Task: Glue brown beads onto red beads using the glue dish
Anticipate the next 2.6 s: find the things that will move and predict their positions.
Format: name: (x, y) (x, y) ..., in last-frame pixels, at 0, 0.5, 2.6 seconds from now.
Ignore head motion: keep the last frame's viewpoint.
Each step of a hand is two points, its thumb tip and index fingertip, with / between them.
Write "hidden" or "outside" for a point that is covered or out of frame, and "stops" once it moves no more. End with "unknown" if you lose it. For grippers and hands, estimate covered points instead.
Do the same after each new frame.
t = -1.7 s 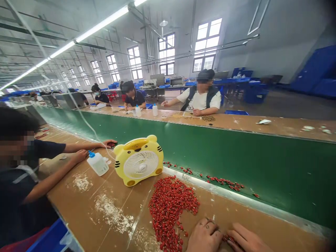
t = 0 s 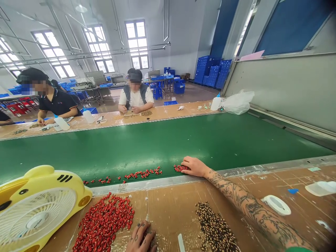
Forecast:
right hand: (182, 171)/(182, 167) (178, 172)/(179, 168) (172, 174)/(170, 171)

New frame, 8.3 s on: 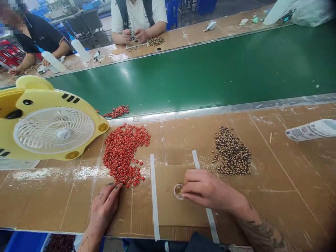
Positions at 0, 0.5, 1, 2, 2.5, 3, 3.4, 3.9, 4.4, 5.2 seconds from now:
wooden toothpick: (181, 194) (180, 191) (182, 194) (182, 178) (183, 192) stops
red bead: hidden (161, 175) (170, 174) (174, 178) (171, 174) (171, 173) (169, 172) (166, 172) stops
brown bead: hidden hidden hidden hidden hidden (212, 160) (193, 165) (166, 171) (165, 173) (166, 174)
left hand: (114, 191)/(121, 186) (159, 177)/(159, 177) (169, 176)/(170, 173) (173, 179)/(175, 177) (170, 175)/(172, 174) (170, 175)/(170, 173) (168, 173)/(168, 172) (165, 174)/(166, 174) (165, 176)/(166, 175) (164, 175)/(167, 177)
right hand: (184, 192)/(187, 195) (183, 191)/(188, 196) (185, 190)/(189, 195) (189, 177)/(187, 179) (205, 168)/(203, 169) (215, 160)/(215, 165) (198, 166)/(195, 167) (169, 173)/(167, 173) (169, 175)/(164, 175) (169, 174)/(167, 178)

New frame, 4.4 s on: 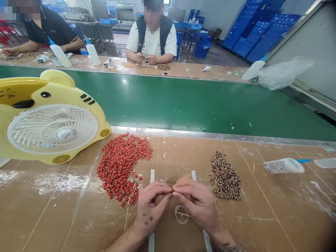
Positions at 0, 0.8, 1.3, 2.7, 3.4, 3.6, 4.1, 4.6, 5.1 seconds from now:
wooden toothpick: (183, 215) (183, 215) (183, 215) (181, 216) (188, 209) (186, 196) (181, 194) (180, 212) (180, 212)
red bead: (172, 191) (171, 192) (171, 167) stops
brown bead: (173, 191) (173, 192) (170, 167) stops
red bead: hidden hidden (132, 186) (173, 193) stops
left hand: (170, 194)/(173, 193) (169, 194)/(173, 197) (132, 190)/(134, 185) (174, 195)/(173, 194) (173, 194)/(174, 191) (173, 194)/(174, 192) (173, 194)/(174, 192) stops
right hand: (176, 194)/(173, 193) (175, 193)/(172, 197) (176, 163)/(173, 167) (187, 218)/(186, 222) (195, 211)/(195, 217) (196, 195)/(196, 200) (189, 195)/(188, 198) (212, 183)/(207, 184) (214, 174)/(210, 179)

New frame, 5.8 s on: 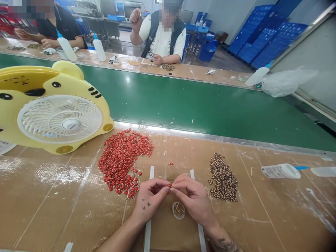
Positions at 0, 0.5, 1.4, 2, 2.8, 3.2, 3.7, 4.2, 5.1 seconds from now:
wooden toothpick: (177, 207) (177, 207) (177, 207) (177, 207) (178, 207) (177, 208) (179, 209) (180, 187) (179, 208)
red bead: (170, 185) (170, 188) (174, 170) stops
brown bead: (172, 186) (172, 189) (173, 170) stops
left hand: (170, 188)/(171, 187) (170, 189)/(172, 190) (161, 182)/(159, 166) (141, 175)/(144, 181) (167, 186)/(171, 186) (169, 187)/(170, 186) (170, 188)/(172, 186) (172, 190)/(173, 190) (171, 190)/(172, 189)
right hand: (173, 188)/(172, 190) (172, 188)/(171, 190) (176, 171)/(174, 173) (184, 195)/(182, 196) (178, 201)/(176, 202) (179, 206)/(179, 209) (184, 207)/(184, 213) (188, 186)/(186, 190) (214, 183)/(210, 185)

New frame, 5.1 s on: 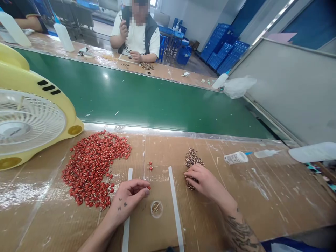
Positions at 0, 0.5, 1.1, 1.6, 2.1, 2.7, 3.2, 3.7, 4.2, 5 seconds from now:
red bead: (149, 188) (149, 187) (148, 187) (150, 187) (151, 187) (151, 187) (148, 186) (150, 172) stops
brown bead: hidden (184, 177) (158, 181) (154, 186) (152, 188) (152, 187) (149, 186) (148, 173) stops
red bead: hidden hidden hidden hidden hidden hidden hidden hidden (113, 174) (145, 187)
left hand: (149, 190)/(150, 189) (149, 190)/(150, 189) (148, 190)/(150, 188) (149, 191)/(152, 189) (147, 189)/(152, 187) (148, 190)/(151, 191) (145, 188)/(148, 193) (135, 174)/(140, 174) (110, 178)/(113, 184) (144, 188)/(146, 188)
right hand: (188, 176)/(185, 178) (188, 176)/(188, 180) (161, 182)/(157, 183) (155, 186)/(154, 184) (154, 188)/(154, 190) (154, 187)/(152, 190) (150, 187)/(149, 190) (165, 196)/(161, 195) (161, 204)/(161, 208) (160, 204)/(164, 209)

